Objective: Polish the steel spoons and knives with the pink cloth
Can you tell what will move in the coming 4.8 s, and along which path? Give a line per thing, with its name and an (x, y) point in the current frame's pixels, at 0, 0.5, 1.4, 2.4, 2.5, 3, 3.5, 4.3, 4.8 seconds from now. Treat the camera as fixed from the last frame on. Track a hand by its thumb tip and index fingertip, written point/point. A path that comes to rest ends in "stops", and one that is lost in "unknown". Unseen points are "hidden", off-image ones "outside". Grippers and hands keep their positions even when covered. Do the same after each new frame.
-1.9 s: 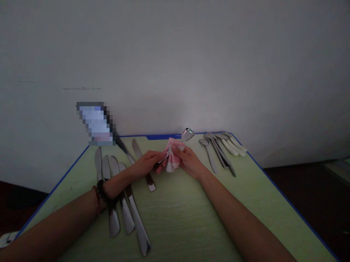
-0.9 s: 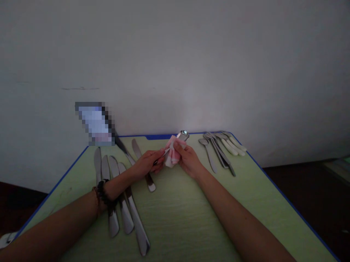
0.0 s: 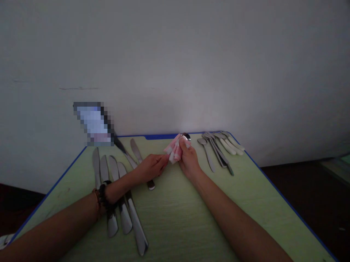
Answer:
pink and white striped cloth: (176, 148) (184, 145) (180, 146) (174, 146) (173, 146) (175, 146) (177, 147) (176, 148) (179, 146)
shiny broad steel spoon: (173, 150) (174, 152) (171, 155) (168, 154) (168, 155) (169, 155) (170, 157) stops
left hand: (170, 156)/(162, 170) (170, 158)/(161, 172) (170, 158)/(160, 173) (168, 155)/(160, 171) (169, 158)/(161, 173) (170, 160)/(162, 172) (170, 161)/(160, 176) (172, 164)/(163, 176) (172, 163)/(159, 177)
right hand: (180, 138)/(178, 144) (185, 137)/(182, 137) (187, 137)/(181, 137) (179, 141)/(177, 145) (176, 143)/(176, 146) (179, 139)/(177, 145) (179, 140)/(177, 145) (176, 141)/(175, 143) (180, 139)/(179, 139)

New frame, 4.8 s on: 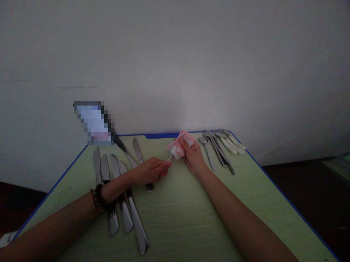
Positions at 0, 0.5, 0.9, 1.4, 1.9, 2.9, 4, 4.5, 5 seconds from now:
pink and white striped cloth: (180, 145) (183, 146) (181, 147) (177, 147) (194, 139) (169, 163) (173, 163) stops
shiny broad steel spoon: (172, 156) (172, 158) (171, 157) (169, 156) (171, 149) (168, 145) (183, 136) (215, 139) (214, 142)
left hand: (172, 162)/(160, 176) (172, 161)/(160, 176) (171, 159)/(159, 173) (171, 159)/(160, 172) (167, 154)/(159, 169) (167, 152)/(162, 167) (170, 158)/(164, 170) (171, 160)/(163, 171) (171, 161)/(163, 171)
right hand: (180, 137)/(179, 137) (183, 136)/(180, 139) (184, 137)/(181, 147) (181, 138)/(177, 148) (195, 133)/(187, 139) (170, 145)/(167, 146) (181, 134)/(178, 139) (213, 142)/(213, 147) (211, 142)/(209, 146)

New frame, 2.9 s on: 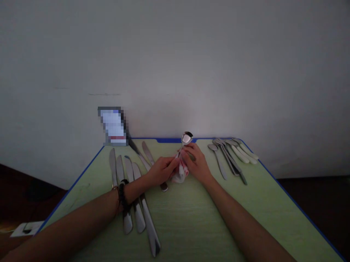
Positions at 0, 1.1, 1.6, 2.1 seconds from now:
shiny broad steel spoon: (180, 151) (195, 143) (227, 147) (225, 150)
left hand: (180, 158)/(173, 172) (182, 164)/(175, 175) (182, 166)/(174, 176) (182, 167)/(174, 176)
right hand: (182, 151)/(178, 152) (193, 141)/(190, 145) (224, 150)/(225, 156) (222, 150)/(220, 154)

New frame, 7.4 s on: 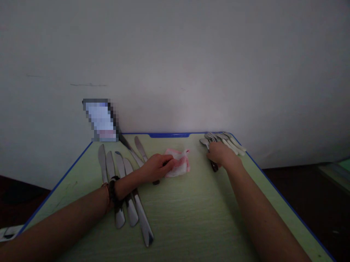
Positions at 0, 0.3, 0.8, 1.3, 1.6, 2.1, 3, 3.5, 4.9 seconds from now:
pink and white striped cloth: (178, 162) (178, 162) (178, 162) (178, 162) (178, 162) (178, 162) (178, 162) (178, 162) (162, 169)
left hand: (175, 162)/(167, 170) (175, 161)/(167, 170) (175, 162)/(167, 170) (175, 161)/(167, 170) (175, 161)/(167, 170) (175, 162)/(167, 170) (176, 161)/(167, 170) (175, 162)/(167, 170) (134, 178)/(130, 156)

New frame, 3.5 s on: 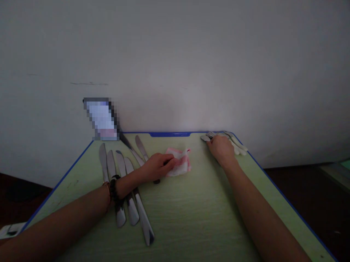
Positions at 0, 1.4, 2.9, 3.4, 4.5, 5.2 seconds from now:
pink and white striped cloth: (178, 161) (163, 168) stops
bunch of steel table knives: (126, 188) (124, 188) (122, 183) stops
left hand: (176, 161)/(168, 169) (134, 177)/(131, 156) (131, 217)/(147, 172) (133, 189)/(141, 163) (134, 181)/(139, 160) (136, 186)/(140, 163)
right hand: (209, 141)/(212, 143) (172, 157)/(175, 160) (172, 155)/(176, 159) stops

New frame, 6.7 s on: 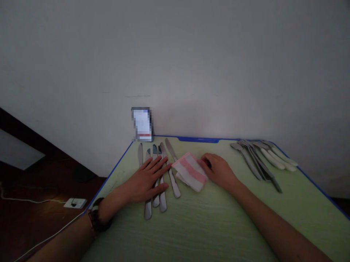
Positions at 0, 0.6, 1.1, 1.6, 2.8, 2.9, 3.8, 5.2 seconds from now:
pink and white striped cloth: (190, 172) (190, 172) (190, 172) (190, 172) (189, 172) (189, 171) (208, 149) (204, 150)
bunch of steel table knives: hidden (156, 181) (155, 181) (153, 182) (141, 185) (141, 186) (142, 176) (142, 176)
steel table knife: (176, 160) (176, 160) (176, 160) (176, 160) (176, 160) (176, 160) (178, 167) (189, 158)
right hand: (200, 160)/(203, 165) (200, 160)/(203, 165) (200, 160)/(203, 164) (201, 160)/(202, 164) (195, 166)/(196, 160) (194, 169)/(195, 160) (219, 146)/(220, 143) (214, 147)/(210, 144)

